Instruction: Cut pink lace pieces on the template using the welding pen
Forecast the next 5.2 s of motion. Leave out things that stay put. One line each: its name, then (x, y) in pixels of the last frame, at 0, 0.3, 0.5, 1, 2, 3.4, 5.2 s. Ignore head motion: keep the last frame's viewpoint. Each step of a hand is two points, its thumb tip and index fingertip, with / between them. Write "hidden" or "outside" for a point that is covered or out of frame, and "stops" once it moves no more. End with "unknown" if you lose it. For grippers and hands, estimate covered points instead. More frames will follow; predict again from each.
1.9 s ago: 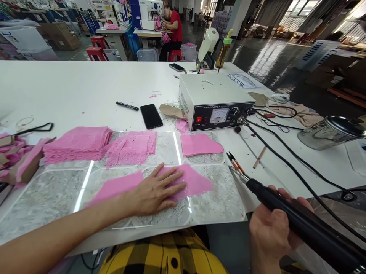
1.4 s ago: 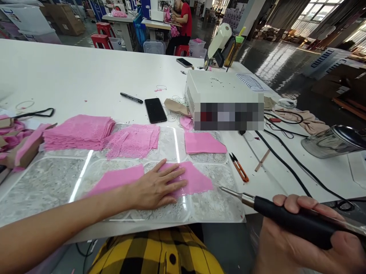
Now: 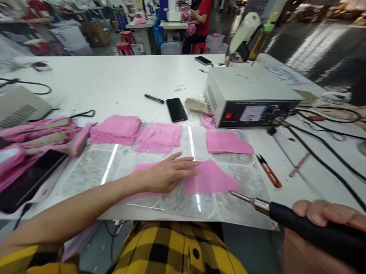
black welding pen: hidden (266, 217) (251, 213) (241, 212) (214, 195) (217, 197) (135, 201)
left hand: (180, 178)/(197, 176) (168, 178)/(188, 181) (170, 181)/(189, 186) (172, 183)/(189, 187) (150, 201)/(163, 189) (157, 210)/(167, 188) (112, 199)/(133, 193)

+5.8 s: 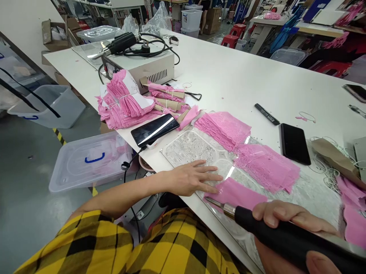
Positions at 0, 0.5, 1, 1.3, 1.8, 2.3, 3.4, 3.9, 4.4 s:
black welding pen: (289, 241) (292, 239) (290, 227) (295, 229) outside outside (361, 233) outside outside
left hand: (197, 184)/(215, 193) (196, 177)/(212, 184) (193, 183)/(204, 192) (195, 184)/(205, 193) (219, 199)/(230, 199) (220, 197)/(228, 195) (219, 197)/(232, 194) (216, 192)/(231, 193) (215, 190)/(233, 194)
right hand: (316, 250)/(301, 228) (321, 246)/(305, 225) (304, 231)/(296, 214) (302, 227)/(294, 214) (352, 232)/(348, 217) (345, 220)/(345, 208) (333, 210)/(332, 203) outside outside

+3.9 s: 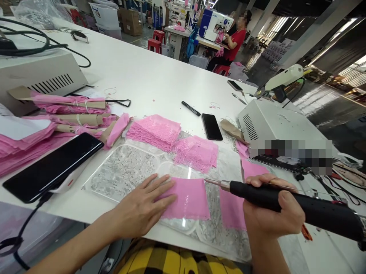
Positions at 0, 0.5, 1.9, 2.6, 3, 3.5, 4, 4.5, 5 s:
black welding pen: (289, 204) (283, 202) (295, 216) (301, 229) (298, 228) (276, 203) (265, 197) (250, 191) (233, 192)
left hand: (163, 206)/(177, 198) (161, 205)/(178, 198) (161, 204)/(179, 197) (161, 205)/(180, 197) (162, 205)/(180, 197) (156, 208)/(171, 201) (153, 210)/(169, 202) (154, 216)/(168, 206) (148, 225)/(162, 215)
right hand: (279, 195)/(273, 187) (272, 193)/(267, 186) (284, 208)/(279, 197) (303, 224)/(288, 211) (295, 222)/(284, 212) (270, 196)/(266, 187) (253, 186)/(250, 181) (240, 183)/(237, 176) (232, 186)/(228, 179)

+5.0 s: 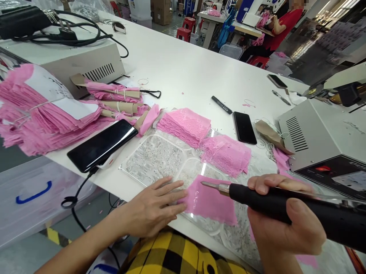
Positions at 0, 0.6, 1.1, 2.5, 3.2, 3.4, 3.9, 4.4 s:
black welding pen: (289, 208) (273, 205) (266, 211) outside outside outside outside outside
left hand: (174, 214)/(189, 208) (172, 217)/(187, 211) (169, 220)/(185, 214) (267, 247)/(268, 228) (265, 245)/(266, 226) (265, 244)/(266, 225) (264, 242)/(266, 225) (262, 236)/(270, 224)
right hand: (288, 200)/(281, 191) (269, 195)/(266, 190) (262, 201)/(258, 194) outside outside outside outside outside

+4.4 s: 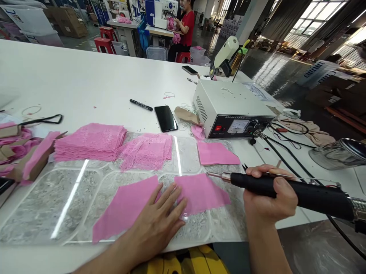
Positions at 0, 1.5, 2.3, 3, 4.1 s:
black welding pen: (286, 192) (342, 233) (325, 220) (306, 208) (288, 201)
left hand: (182, 217)/(188, 201) (178, 214)/(188, 201) (178, 213)/(188, 201) (181, 215)/(187, 202) (177, 226)/(184, 210)
right hand: (275, 182)/(272, 176) (329, 221)/(319, 212) (313, 210)/(305, 201) (293, 198)/(287, 190) (281, 194)/(278, 187)

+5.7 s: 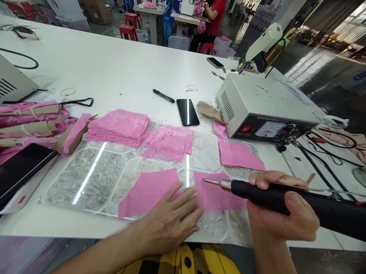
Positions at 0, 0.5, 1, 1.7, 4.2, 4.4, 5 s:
black welding pen: (292, 203) (280, 205) (288, 223) (265, 218) (306, 240) stops
pink lace piece: (217, 195) (217, 195) (217, 195) (217, 195) (185, 176) (179, 181) (180, 179)
left hand: (197, 225)/(203, 211) (197, 227)/(204, 215) (196, 227)/(200, 218) (194, 250)/(192, 236) (174, 181)/(176, 180) (150, 184)/(155, 182) (162, 182)/(164, 181)
right hand: (284, 194)/(280, 186) (269, 194)/(264, 188) (287, 213)/(279, 204) (279, 214)/(270, 208) (281, 262)/(268, 235) (224, 228)/(219, 213) (192, 199)/(188, 199)

